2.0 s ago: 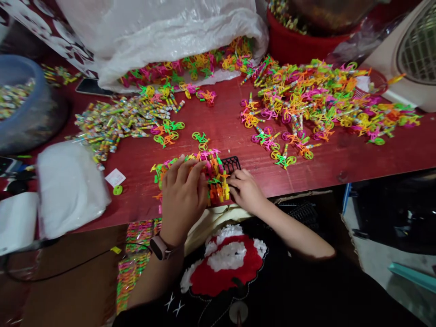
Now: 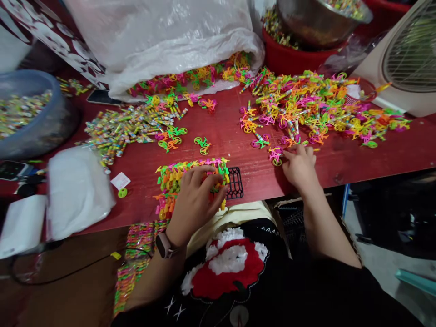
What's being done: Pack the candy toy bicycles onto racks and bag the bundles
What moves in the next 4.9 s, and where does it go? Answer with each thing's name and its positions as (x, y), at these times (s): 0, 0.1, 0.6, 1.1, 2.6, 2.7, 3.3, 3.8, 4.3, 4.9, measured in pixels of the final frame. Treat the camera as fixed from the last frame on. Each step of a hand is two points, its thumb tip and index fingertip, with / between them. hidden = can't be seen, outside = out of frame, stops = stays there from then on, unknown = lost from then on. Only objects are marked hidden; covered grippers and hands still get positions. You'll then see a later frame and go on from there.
green and yellow toy bicycle: (224, 170) (224, 170) (225, 163) (223, 161) (221, 160) (222, 161) stops
pink toy bicycle with lime wheel: (275, 155) (272, 162) (242, 186) (238, 185) (230, 184) (231, 188) (232, 189) hidden hidden hidden
green toy bicycle with pink wheels: (260, 142) (260, 142) (260, 142) (260, 142) (260, 142) (260, 142) (260, 142) (260, 142) (256, 158) (250, 157)
left hand: (225, 187)/(222, 180) (225, 185)/(222, 177) (227, 183)/(235, 170) (229, 182)/(232, 170) (230, 183)/(228, 167) (229, 183)/(227, 169) (229, 182)/(230, 179) (230, 185)/(229, 185) (224, 181)/(230, 173) (225, 183)/(230, 176)
right hand: (285, 156)/(281, 156) (280, 162)/(278, 162) (231, 190)/(228, 186) (233, 190)/(226, 185) (236, 177)/(228, 173) (233, 170)/(223, 162) (228, 167)/(222, 169) (243, 156)/(235, 153) (261, 151)/(251, 148) (262, 162)/(248, 155)

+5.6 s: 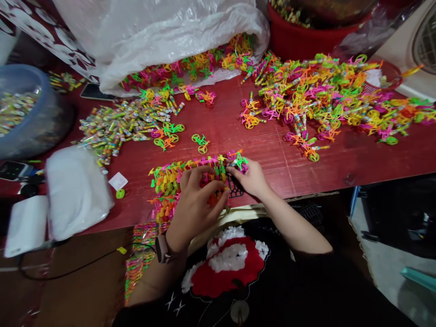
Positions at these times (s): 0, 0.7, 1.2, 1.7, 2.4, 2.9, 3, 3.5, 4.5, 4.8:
green toy bicycle with pink wheels: (238, 163) (228, 170) (227, 168) (225, 168) (223, 170) (223, 174) (225, 174) (226, 172) (218, 167) (219, 169)
orange toy bicycle with lime wheel: (311, 153) (311, 153) (311, 153) (311, 153) (311, 153) (298, 154) (293, 156) (252, 185) (236, 191) (231, 190)
left hand: (227, 191)/(226, 188) (226, 189)/(225, 188) (227, 191)/(225, 189) (228, 191)/(229, 183) (229, 192)/(229, 182) (228, 191)/(228, 171) (229, 190)/(227, 171) (220, 188)/(226, 169) (219, 189)/(222, 170) (224, 190)/(226, 173)
right hand: (229, 167)/(229, 163) (233, 171)/(227, 171) (233, 172)/(229, 171) (230, 169)/(227, 170) (260, 159)/(255, 153) (307, 158)/(304, 148) (302, 159)/(301, 153) (240, 191)/(238, 187) (236, 197)/(223, 189) (235, 197)/(224, 191)

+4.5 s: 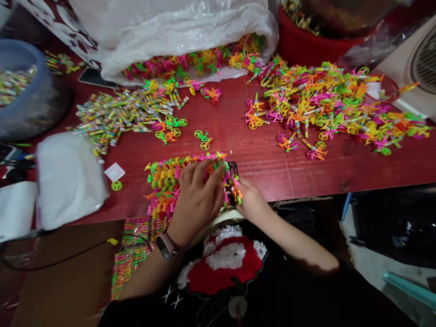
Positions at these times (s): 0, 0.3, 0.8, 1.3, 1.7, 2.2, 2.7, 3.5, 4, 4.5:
black rack of toy bicycles: (192, 183) (193, 186) (193, 187) (192, 187) (191, 191) (190, 189) (192, 188) (194, 187) (196, 187) (201, 189)
orange toy bicycle with lime wheel: (236, 190) (232, 189) (233, 197) (233, 197) (229, 200) (228, 200) (231, 200) (230, 201) (235, 202) (239, 204)
orange toy bicycle with pink wheels: (286, 143) (286, 143) (286, 143) (286, 143) (286, 143) (286, 143) (286, 143) (285, 142) (271, 160) (274, 168)
left hand: (221, 186)/(226, 167) (226, 187)/(229, 171) (232, 188)/(230, 184) (230, 188)/(228, 185) (235, 203)/(230, 189) (236, 205)/(229, 185) (231, 194)/(229, 191) (228, 192)/(230, 186) (228, 189)/(232, 187) (231, 187)/(231, 190)
right hand: (235, 196)/(223, 187) (234, 196)/(224, 189) (232, 192)/(229, 194) (232, 192)/(228, 195) (231, 193)/(228, 196) (233, 193)/(231, 192) (237, 188)/(231, 184) (283, 153)/(285, 139) (269, 172)/(270, 163) (280, 169)/(276, 161)

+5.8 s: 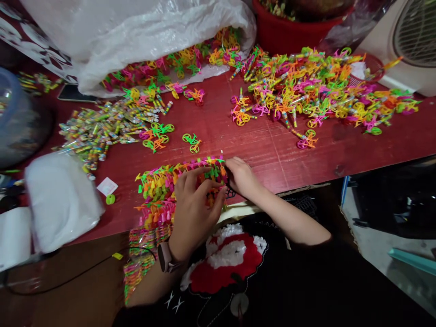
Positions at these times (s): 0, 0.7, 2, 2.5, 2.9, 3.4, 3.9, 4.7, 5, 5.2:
black rack of toy bicycles: (185, 192) (184, 193) (183, 191) (183, 193) (182, 193) (182, 192) (181, 192) (175, 197) (181, 194) (182, 192)
orange and pink toy bicycle: (307, 140) (292, 146) (227, 184) (227, 199) hidden hidden hidden hidden hidden hidden
orange and yellow toy bicycle: hidden hidden hidden (286, 112) (278, 131) (235, 165) (227, 167) (221, 173) (224, 169) (224, 168)
pink toy bicycle with orange handlebar: hidden hidden hidden hidden hidden hidden hidden (278, 145) (247, 185) (244, 189)
left hand: (223, 188)/(220, 187) (229, 192)/(234, 181) (231, 190)/(227, 175) (226, 187)/(225, 183) (225, 187)/(224, 188) (226, 187)/(224, 187) (225, 187)/(223, 185) (210, 212)/(212, 203) (221, 206)/(225, 198) (221, 206)/(225, 198)
right hand: (230, 173)/(221, 172) (284, 150)/(285, 154) (228, 190)/(224, 193) (281, 124)/(280, 122) (257, 143)/(265, 141) (229, 168)/(223, 168) (229, 171)/(222, 170) (275, 156)/(278, 157) (233, 193)/(231, 187) (232, 194)/(227, 192)

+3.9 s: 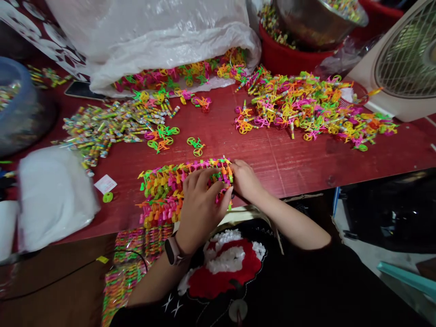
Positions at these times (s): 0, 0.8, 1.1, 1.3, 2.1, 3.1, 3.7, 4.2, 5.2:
black rack of toy bicycles: (187, 193) (182, 197) (187, 194) (187, 193) (186, 192) (165, 202) (185, 186) (190, 186) (190, 186)
pink toy bicycle with orange handlebar: hidden (277, 155) (249, 190) (245, 193) (234, 191) hidden hidden hidden hidden
left hand: (228, 190)/(227, 189) (213, 214)/(217, 205) (223, 208)/(228, 201) (224, 208)/(228, 200) (232, 200)/(230, 188) (187, 238)/(125, 222) (173, 208)/(153, 180) (173, 209)/(159, 182) (217, 209)/(211, 184)
right hand: (230, 176)/(224, 175) (275, 165)/(276, 166) (235, 196)/(233, 191) (234, 198)/(228, 196) (232, 197)/(227, 193) (206, 186)/(195, 173) (216, 164)/(207, 158) (217, 167)/(213, 169) (221, 174)/(217, 173)

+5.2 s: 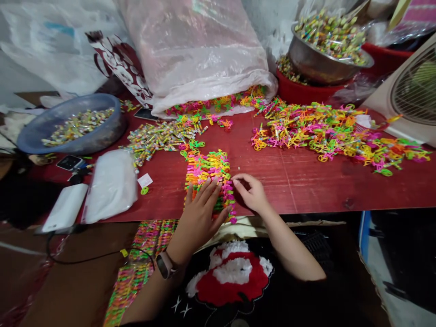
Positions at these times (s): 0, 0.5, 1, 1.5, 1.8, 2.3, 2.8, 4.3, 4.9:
right hand: (235, 179)/(231, 179) (232, 179)/(229, 179) (231, 178)/(233, 174) (227, 179)/(230, 179) (226, 183)/(230, 178) (228, 189)/(231, 187) (226, 178)/(227, 177) (225, 190)/(228, 189) (224, 189)/(229, 199)

